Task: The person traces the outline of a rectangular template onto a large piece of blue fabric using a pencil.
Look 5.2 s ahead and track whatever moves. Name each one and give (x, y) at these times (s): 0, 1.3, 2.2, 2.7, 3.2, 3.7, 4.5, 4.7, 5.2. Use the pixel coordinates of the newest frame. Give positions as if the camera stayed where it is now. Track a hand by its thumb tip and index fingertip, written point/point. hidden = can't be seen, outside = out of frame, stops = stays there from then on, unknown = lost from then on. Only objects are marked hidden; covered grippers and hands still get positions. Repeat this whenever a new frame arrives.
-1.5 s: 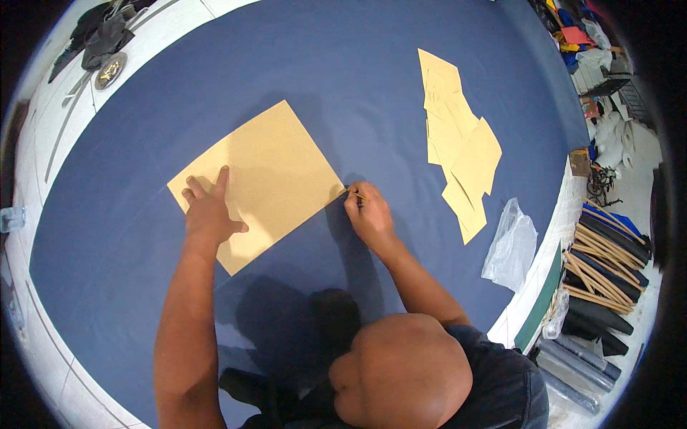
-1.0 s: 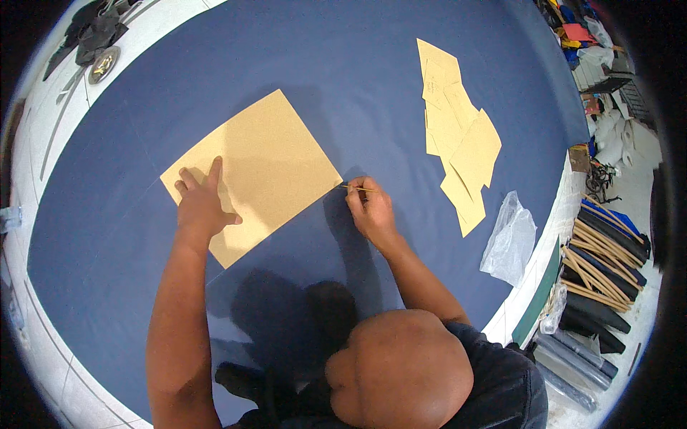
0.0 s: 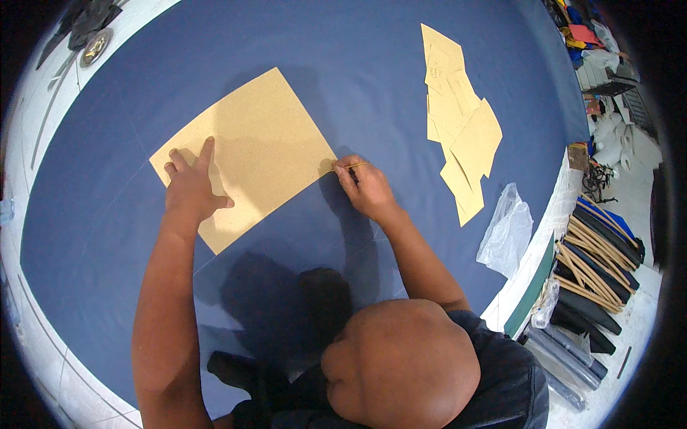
rectangular tan cardboard template: (246, 158) (218, 108) (189, 77) stops
yellow pencil: (353, 165) (325, 105) (265, 56) (270, 52) (273, 50) (293, 47) (304, 45) stops
left hand: (224, 208)/(209, 138) (185, 157)/(158, 115) (144, 142)/(135, 124) (149, 145)/(139, 129) (148, 147)/(139, 130) (140, 150)/(132, 133) (150, 143)/(140, 127) stops
right hand: (338, 170)/(342, 164) (307, 109)/(307, 101) (253, 67)/(246, 54) (257, 64)/(251, 50) (261, 57)/(257, 42) (271, 65)/(275, 45) (285, 63)/(288, 44) stops

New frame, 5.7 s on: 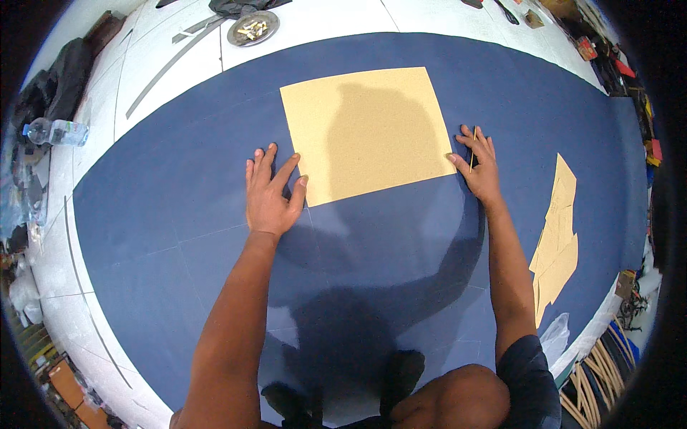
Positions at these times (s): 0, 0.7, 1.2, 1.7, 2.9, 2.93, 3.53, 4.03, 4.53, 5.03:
yellow pencil: (473, 148) (469, 149) (469, 148) (466, 147) (293, 75) (292, 76) (354, 69) (431, 61) (430, 66) (428, 67)
left hand: (301, 180)/(295, 157) (296, 182)/(289, 160) (297, 182)/(290, 158) (308, 174)/(296, 144) (334, 165)/(314, 109) (334, 165)/(314, 109) (333, 166)/(308, 106) stops
right hand: (449, 157)/(458, 138) (445, 158)/(454, 138) (446, 158)/(454, 139) (444, 157)/(452, 138) (285, 80)/(287, 81) (285, 80)/(287, 82) (347, 71)/(349, 70) (423, 62)/(424, 65) (425, 64)/(427, 66) (424, 70)/(426, 69)

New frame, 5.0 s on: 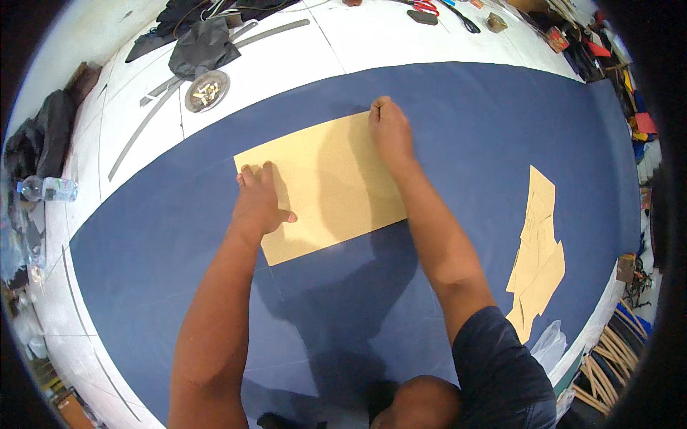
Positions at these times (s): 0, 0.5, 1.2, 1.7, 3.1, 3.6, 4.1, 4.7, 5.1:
rectangular tan cardboard template: (320, 186) (319, 185) (317, 182) (341, 227) (387, 333) (386, 344) stops
yellow pencil: (379, 105) (405, 193) (416, 225) (374, 309) (361, 382) (427, 409) outside (538, 418) (567, 397)
left hand: (292, 221)/(265, 163) (287, 220)/(260, 162) (282, 217)/(259, 160) (297, 260)/(275, 214) (271, 422)/(260, 419) outside outside outside outside
right hand: (376, 109)/(378, 108) (402, 190)/(404, 188) (417, 219)/(420, 216) (358, 319)/(364, 308) (349, 389)/(356, 381) (406, 426)/(414, 414) outside (533, 420)/(534, 418) (562, 402)/(562, 398)

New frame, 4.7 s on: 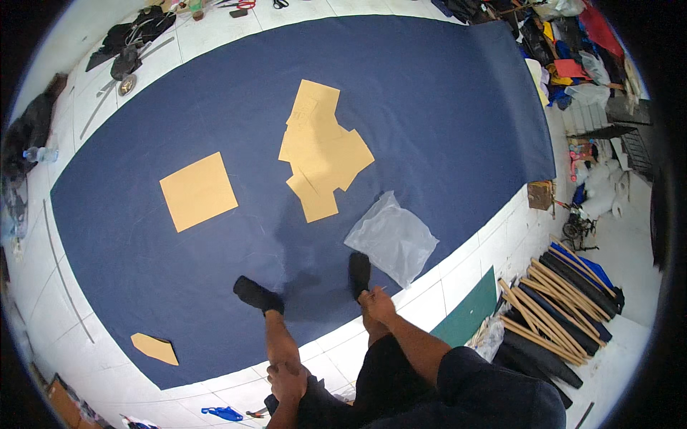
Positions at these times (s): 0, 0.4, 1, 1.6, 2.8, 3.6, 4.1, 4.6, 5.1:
rectangular tan cardboard template: (199, 191) (199, 191) (199, 191) (199, 191) (199, 191) (209, 197) (302, 245) (324, 248) (319, 252)
yellow pencil: (376, 294) (430, 287) (450, 264) (358, 205) (367, 128) (253, 201) (346, 264) (357, 269) (350, 272)
pile of tan pattern pieces: (321, 149) (321, 149) (321, 149) (321, 149) (395, 136) (397, 130) stops
left hand: (303, 370)/(282, 363) (365, 359)/(341, 358) (407, 349)/(387, 351) (386, 330)/(375, 329) (309, 351)/(309, 350) (286, 349)/(280, 356) (288, 345)/(282, 354) (283, 341)/(278, 350) (280, 342)/(275, 351)
right hand: (365, 293)/(373, 295) (420, 289)/(425, 288) (441, 266)/(446, 264) (355, 215)/(354, 205) (358, 137)/(358, 129) (247, 211)/(240, 199) (343, 270)/(339, 259) (349, 277)/(351, 265) (345, 279)/(346, 266)

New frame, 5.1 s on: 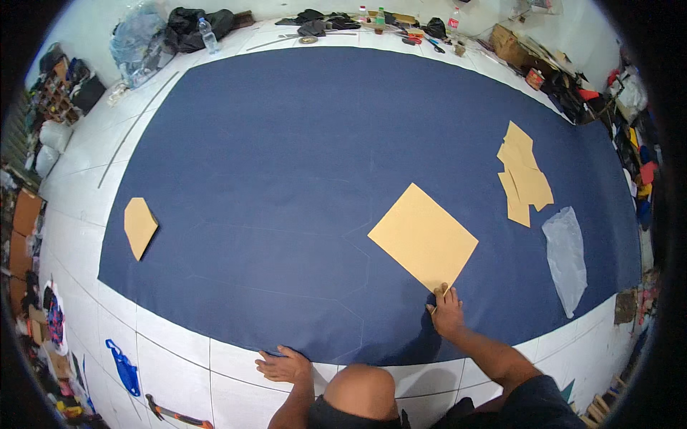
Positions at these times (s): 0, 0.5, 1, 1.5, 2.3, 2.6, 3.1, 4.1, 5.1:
rectangular tan cardboard template: (424, 237) (434, 237) (460, 281) (459, 287) (422, 320) stops
yellow pencil: (441, 299) (439, 294) (481, 318) (490, 318) (465, 336) (463, 338) (462, 339) (471, 333) (474, 335)
left hand: (279, 346)/(260, 353) (230, 337)/(225, 335) (336, 308)/(325, 276) (341, 336)/(338, 316) (364, 339)/(367, 310) (361, 342)/(364, 311) stops
right hand: (430, 308)/(440, 290) (430, 305)/(435, 287) (471, 327)/(471, 310) (476, 325)/(483, 308) (450, 347)/(456, 327) (447, 348)/(453, 329) (447, 349)/(453, 330) (456, 342)/(462, 325) (460, 344)/(464, 327)

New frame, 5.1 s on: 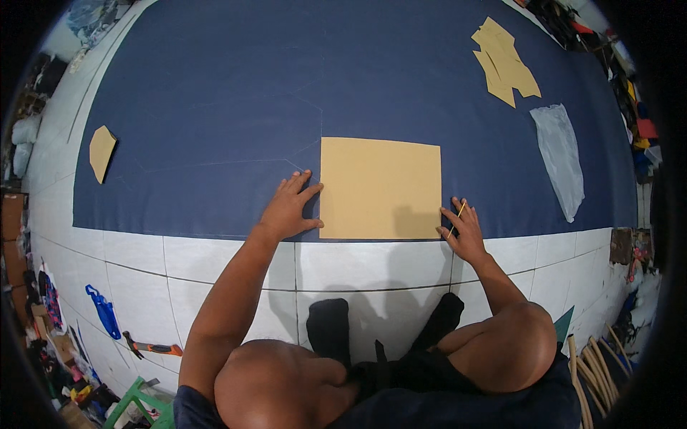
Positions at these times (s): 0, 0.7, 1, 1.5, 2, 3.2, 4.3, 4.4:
left hand: (319, 227)/(319, 186) (319, 215)/(318, 184) (321, 217)/(319, 184) (318, 217)/(317, 184) (315, 217)/(314, 183) (321, 217)/(319, 183) (316, 218)/(328, 167) (316, 218)/(327, 166)

